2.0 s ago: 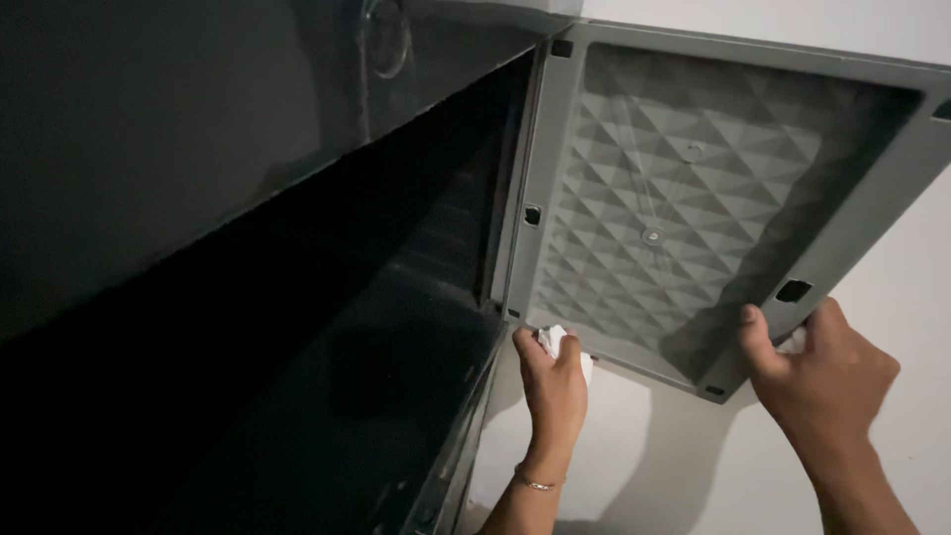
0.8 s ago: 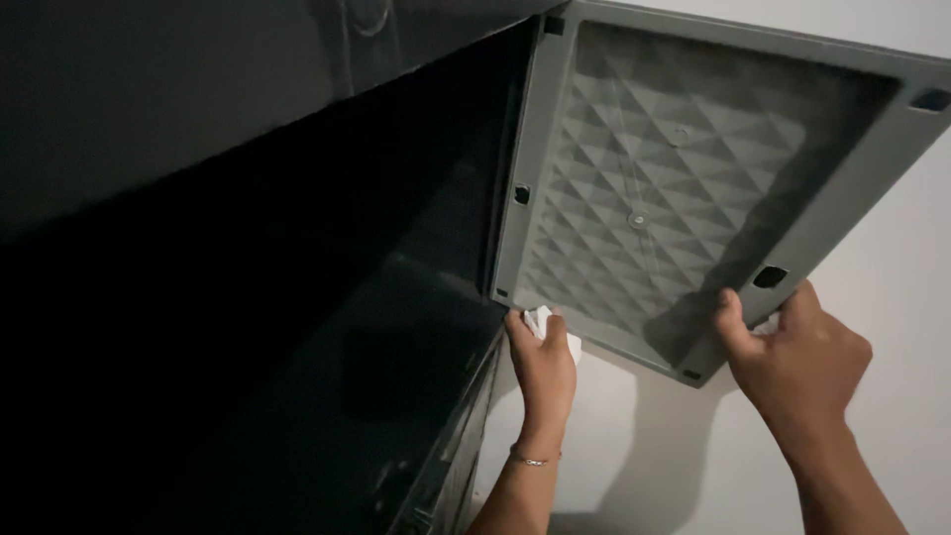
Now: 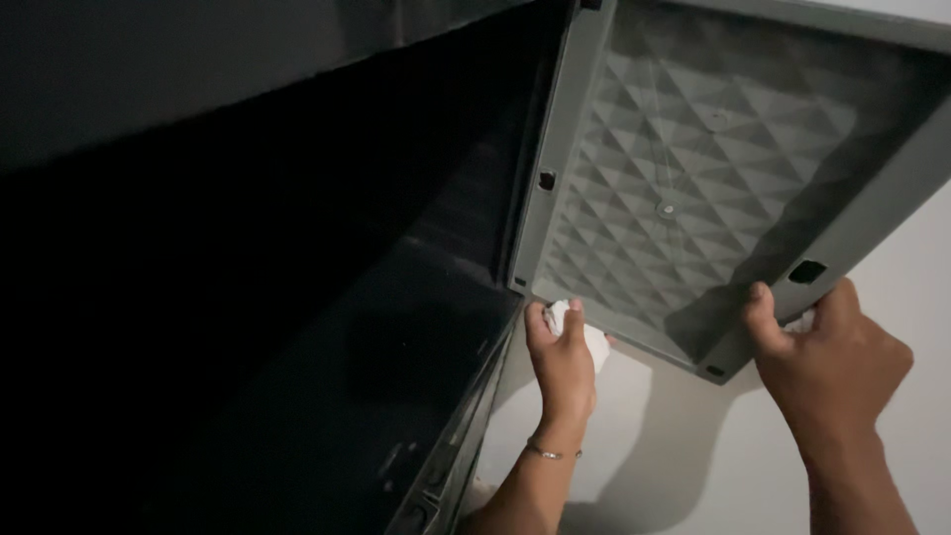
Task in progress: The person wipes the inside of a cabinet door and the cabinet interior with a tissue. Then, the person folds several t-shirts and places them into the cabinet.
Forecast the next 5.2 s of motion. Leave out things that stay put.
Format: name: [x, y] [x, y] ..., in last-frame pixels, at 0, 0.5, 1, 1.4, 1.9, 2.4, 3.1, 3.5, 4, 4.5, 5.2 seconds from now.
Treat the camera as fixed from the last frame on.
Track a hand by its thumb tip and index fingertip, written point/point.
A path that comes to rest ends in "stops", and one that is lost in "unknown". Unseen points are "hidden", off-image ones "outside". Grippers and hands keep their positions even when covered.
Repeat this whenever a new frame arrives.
gray plastic cabinet door: [707, 175] [711, 171] [704, 173] [682, 202] [694, 184] [786, 141] stops
small crumpled white tissue: [565, 320] [564, 320] [568, 335] [576, 349] [575, 343] [568, 234] [561, 228] [561, 232] [562, 236] stops
larger white tissue: [799, 321] [802, 323] [814, 315] [788, 316] [799, 318] [712, 176] [586, 94] [636, 29] outside outside [664, 25]
left hand: [575, 300]/[566, 305] [576, 298]/[570, 311] [586, 328]/[535, 297] [588, 335]/[531, 307] [589, 336]/[537, 300] [587, 240]/[531, 176] [575, 250]/[532, 185] [573, 243]/[529, 186] [574, 245]/[528, 191] [575, 252]/[529, 188] [579, 244]/[531, 195]
right hand: [754, 292]/[800, 312] [756, 296]/[808, 324] [776, 308]/[807, 299] [759, 305]/[791, 297] [751, 299]/[811, 304] [722, 248]/[744, 199] [615, 170]/[573, 121] [660, 114]/[602, 80] [667, 82]/[618, 37] [656, 74]/[627, 28] [624, 118]/[608, 84]

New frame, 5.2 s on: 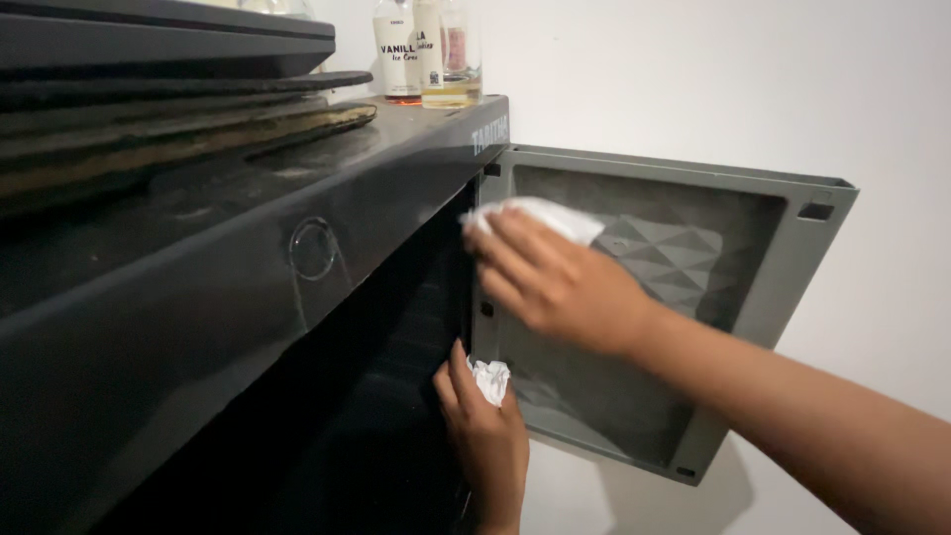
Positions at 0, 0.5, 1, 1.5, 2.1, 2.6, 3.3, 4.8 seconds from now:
gray plastic cabinet door: [630, 306] [630, 306] [630, 306] [630, 306] [630, 306] [630, 306] [630, 306] [595, 298]
small crumpled white tissue: [490, 380] [491, 378] [489, 376] [490, 379] [490, 380] [490, 384] [475, 376] [589, 486]
larger white tissue: [529, 217] [528, 228] [534, 224] [531, 252] [533, 251] [531, 258] [487, 199] [485, 328]
left hand: [506, 382]/[455, 343] [507, 381]/[456, 342] [505, 381]/[456, 341] [506, 392]/[456, 344] [504, 387]/[455, 341] [502, 387]/[454, 343] [489, 378]/[443, 333] [619, 477]/[561, 424]
right hand: [514, 284]/[496, 261] [512, 299]/[498, 279] [514, 287]/[504, 274] [510, 319]/[500, 304] [518, 306]/[510, 299] [515, 314]/[503, 307] [511, 260]/[502, 249] [477, 379]/[451, 360]

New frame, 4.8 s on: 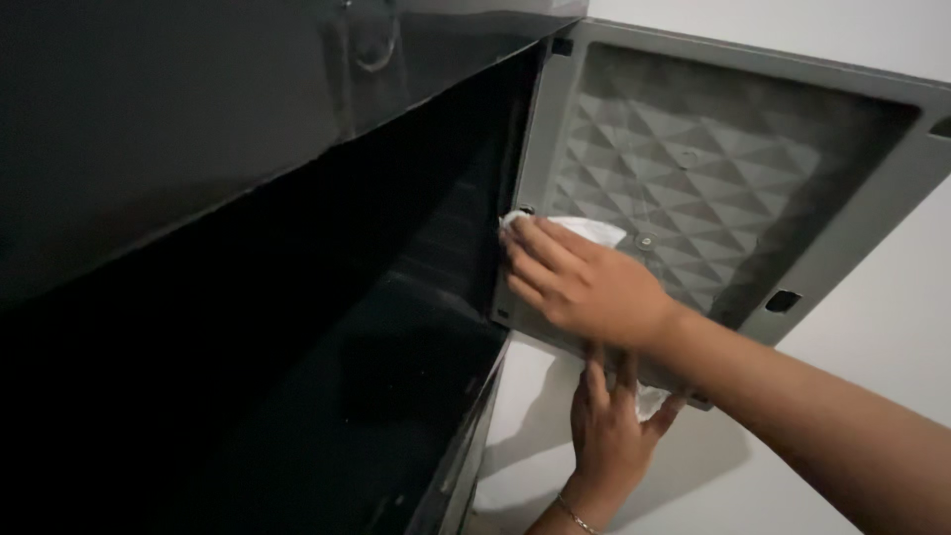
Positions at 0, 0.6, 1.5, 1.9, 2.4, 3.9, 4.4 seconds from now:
gray plastic cabinet door: [687, 211] [690, 211] [718, 192] stops
small crumpled white tissue: [649, 400] [573, 392] [522, 288] [526, 291] [525, 287] [634, 150] [618, 155]
larger white tissue: [565, 229] [565, 276] [589, 188] [618, 80] [622, 87] outside outside
left hand: [682, 396]/[628, 339] [588, 373]/[562, 348] [535, 292]/[501, 239] [538, 287]/[502, 240] [535, 287]/[501, 236] [627, 160]/[627, 41] [608, 162]/[616, 48]
right hand: [549, 281]/[524, 259] [551, 323]/[534, 306] [569, 244]/[545, 220] [593, 156]/[570, 131] [602, 163]/[574, 150] [883, 49]/[860, 0] [742, 50]/outside

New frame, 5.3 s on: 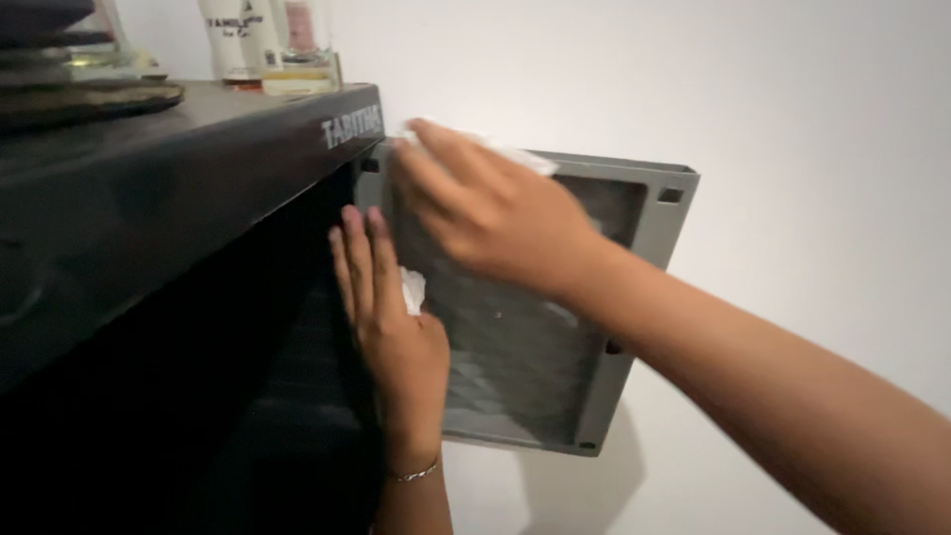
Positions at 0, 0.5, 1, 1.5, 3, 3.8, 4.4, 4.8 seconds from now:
gray plastic cabinet door: [502, 294] [502, 294] [502, 294] [524, 296] [509, 295] [555, 290] [548, 296] [517, 299]
small crumpled white tissue: [412, 290] [405, 289] [413, 297] [546, 283] [532, 280] [684, 222] [675, 216] [573, 324]
larger white tissue: [481, 149] [596, 152] [673, 206] [678, 271] [696, 215] [755, 236] [742, 240] [731, 240]
left hand: [399, 302]/[373, 213] [395, 287]/[368, 208] [406, 285]/[383, 214] [553, 261]/[560, 211] [540, 260]/[547, 212] [713, 212]/[716, 182] [707, 211]/[703, 194] [572, 296]/[590, 253]
right hand: [428, 198]/[407, 166] [567, 204]/[545, 181] [670, 217]/[673, 194] [667, 330]/[656, 301] [695, 273]/[684, 244] [723, 226]/[714, 195] [711, 229]/[712, 206] [722, 257]/[748, 217]

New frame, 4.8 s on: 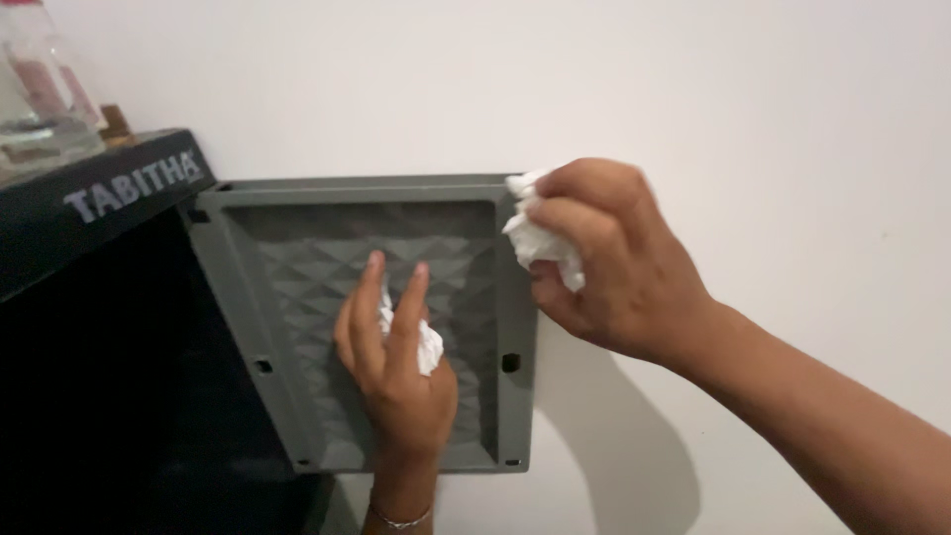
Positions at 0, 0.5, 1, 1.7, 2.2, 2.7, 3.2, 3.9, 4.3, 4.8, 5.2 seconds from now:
gray plastic cabinet door: [383, 321] [386, 320] [375, 326] [362, 320] [368, 310] [362, 305] [368, 311] [373, 304] stops
small crumpled white tissue: [425, 346] [439, 351] [425, 361] [408, 355] [415, 346] [414, 342] [412, 350] [428, 403] stops
larger white tissue: [538, 235] [531, 321] [497, 292] [479, 350] [471, 235] [474, 217] [463, 210] [490, 387] [497, 435] [496, 437] [484, 380]
left hand: [426, 312]/[425, 265] [452, 325]/[429, 278] [424, 326]/[411, 281] [413, 324]/[389, 279] [432, 333]/[394, 271] [434, 339]/[395, 268] [434, 347]/[396, 277] [439, 399]/[432, 349] stops
right hand: [541, 253]/[543, 209] [517, 367]/[505, 349] [516, 352]/[480, 324] [513, 402]/[468, 386] [508, 289]/[469, 271] [511, 269]/[470, 253] [492, 263]/[460, 250] [521, 429]/[487, 416] [519, 466]/[483, 454] [517, 473]/[488, 459] [508, 417]/[488, 404]

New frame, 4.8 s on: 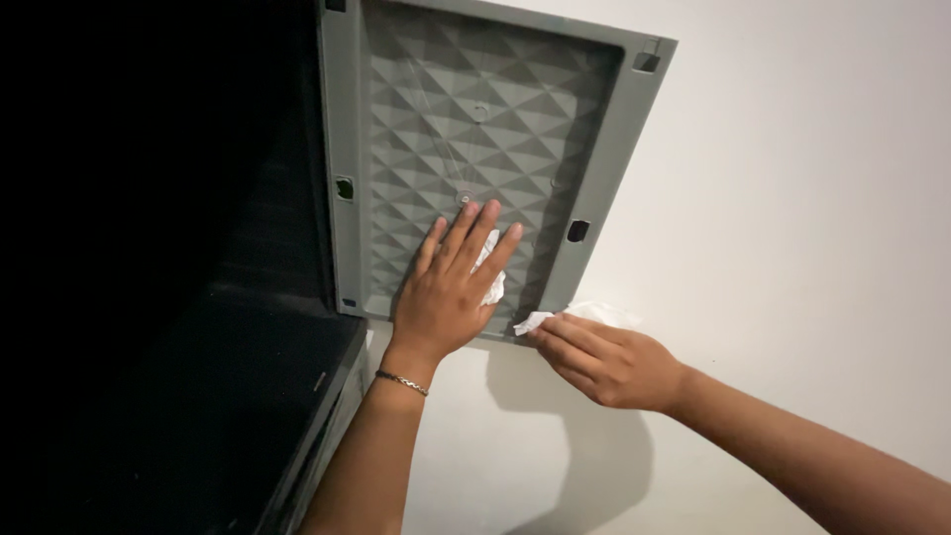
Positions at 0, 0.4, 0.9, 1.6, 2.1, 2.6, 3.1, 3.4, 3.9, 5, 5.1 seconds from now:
larger white tissue: [550, 320] [561, 264] [567, 252] [552, 316] [668, 191] [668, 183] [678, 134] [647, 210] [639, 250] [591, 322] [590, 310]
left hand: [494, 276]/[519, 227] [497, 275]/[519, 226] [495, 279]/[520, 228] [495, 282]/[518, 230] [500, 295]/[522, 235] [505, 294]/[523, 237] [504, 292]/[525, 236] [503, 295]/[526, 239] stops
right hand: [558, 355]/[539, 335] [570, 302]/[560, 283] [577, 294]/[565, 273] [559, 353]/[545, 335] [675, 207]/[685, 177] [667, 195]/[682, 155] [678, 148]/[702, 106] [648, 212]/[663, 178] [641, 241]/[646, 206] [595, 324]/[590, 300] [599, 313]/[593, 288]

